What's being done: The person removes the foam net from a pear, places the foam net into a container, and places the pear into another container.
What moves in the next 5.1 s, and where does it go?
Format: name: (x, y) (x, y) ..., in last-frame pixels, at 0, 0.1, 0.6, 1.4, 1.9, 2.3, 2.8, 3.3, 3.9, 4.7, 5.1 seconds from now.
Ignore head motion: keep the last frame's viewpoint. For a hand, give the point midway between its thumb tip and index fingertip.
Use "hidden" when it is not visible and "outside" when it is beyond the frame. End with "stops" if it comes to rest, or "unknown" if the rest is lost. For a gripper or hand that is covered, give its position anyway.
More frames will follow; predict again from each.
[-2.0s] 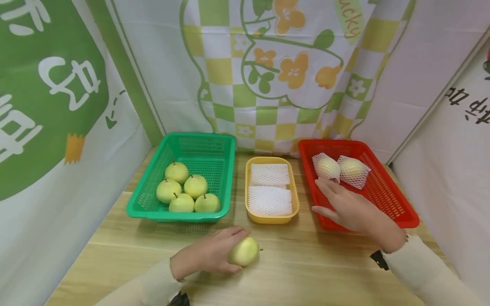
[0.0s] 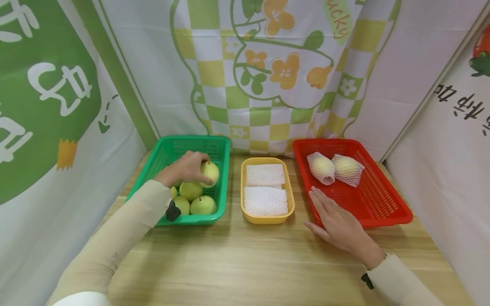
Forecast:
white foam net: (322, 168) (322, 168) (322, 168) (322, 168) (322, 168) (322, 168) (322, 168) (322, 168) (320, 169) (316, 166) (316, 160)
left hand: (207, 172) (208, 173) (208, 178) (207, 174) (208, 177) (217, 199) (222, 212) (223, 214) unknown
right hand: (300, 207) (300, 207) (301, 207) (300, 207) (300, 207) (300, 207) (300, 207) (305, 188) (308, 159) (310, 169) (309, 165)

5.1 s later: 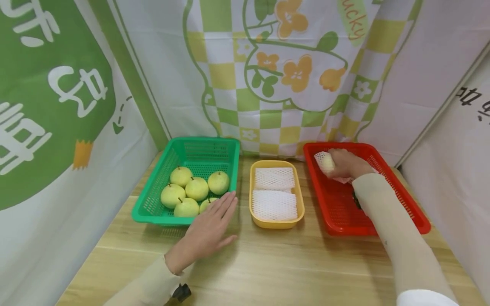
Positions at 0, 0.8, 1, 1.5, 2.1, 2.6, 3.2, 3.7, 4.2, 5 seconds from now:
yellow-green pear: (329, 164) (295, 199) (286, 222) (277, 247) (277, 250) (280, 248) (280, 245) (280, 246) (265, 246) (243, 247)
white foam net: (327, 164) (292, 199) (282, 222) (273, 247) (274, 250) (278, 248) (280, 246) (280, 246) (272, 246) (287, 227)
right hand: (320, 168) (286, 197) (276, 219) (268, 244) (269, 247) (281, 243) (276, 243) (273, 245) (276, 248) (290, 219)

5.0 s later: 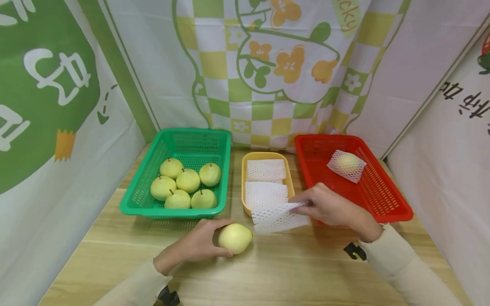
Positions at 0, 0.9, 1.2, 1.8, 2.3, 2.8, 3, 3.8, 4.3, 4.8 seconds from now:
white foam net: (279, 218) (280, 204) (273, 169) (267, 170) (264, 173) (266, 170) (270, 168) stops
right hand: (282, 210) (280, 197) (278, 168) (268, 164) (265, 171) (265, 164) (265, 159) (289, 171) (296, 200) (294, 206)

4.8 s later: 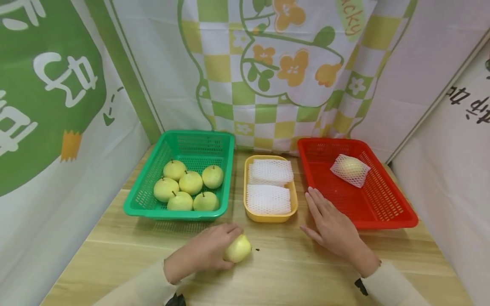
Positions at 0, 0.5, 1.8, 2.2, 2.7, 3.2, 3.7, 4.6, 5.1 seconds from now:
yellow-green pear: (237, 247) (223, 198) (199, 161) (199, 165) stops
left hand: (232, 244) (222, 198) (197, 159) (196, 164) (195, 157) (189, 150) (214, 186) (225, 206) (225, 207)

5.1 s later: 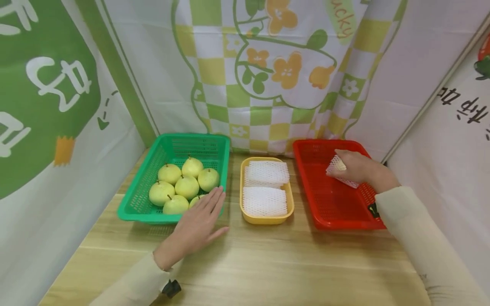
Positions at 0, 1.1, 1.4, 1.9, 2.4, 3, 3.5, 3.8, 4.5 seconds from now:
yellow-green pear: (345, 167) (343, 168) (343, 163) (329, 160) (295, 200) (272, 239) (274, 241) (276, 240) (275, 237)
white foam net: (342, 170) (338, 169) (339, 164) (324, 161) (289, 202) (267, 240) (270, 242) (273, 240) (276, 239)
right hand: (322, 163) (332, 172) (332, 168) (318, 165) (286, 200) (265, 238) (266, 238) (271, 236) (273, 235)

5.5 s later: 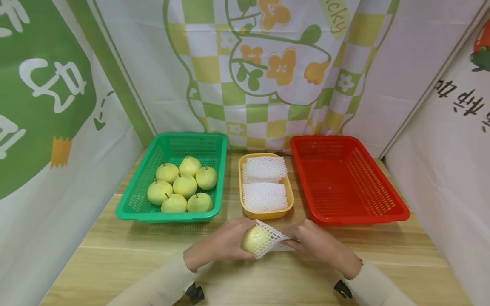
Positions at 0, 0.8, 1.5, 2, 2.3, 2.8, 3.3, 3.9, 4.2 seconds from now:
yellow-green pear: (256, 240) (240, 239) stops
white foam net: (270, 239) (274, 240) (268, 164) (255, 153) (260, 170) (260, 174) (258, 173) (260, 169) (260, 169)
left hand: (251, 239) (236, 239) (232, 241) stops
right hand: (271, 239) (269, 240) (265, 165) (252, 152) (250, 167) (250, 175) (251, 178) (258, 166) (270, 173)

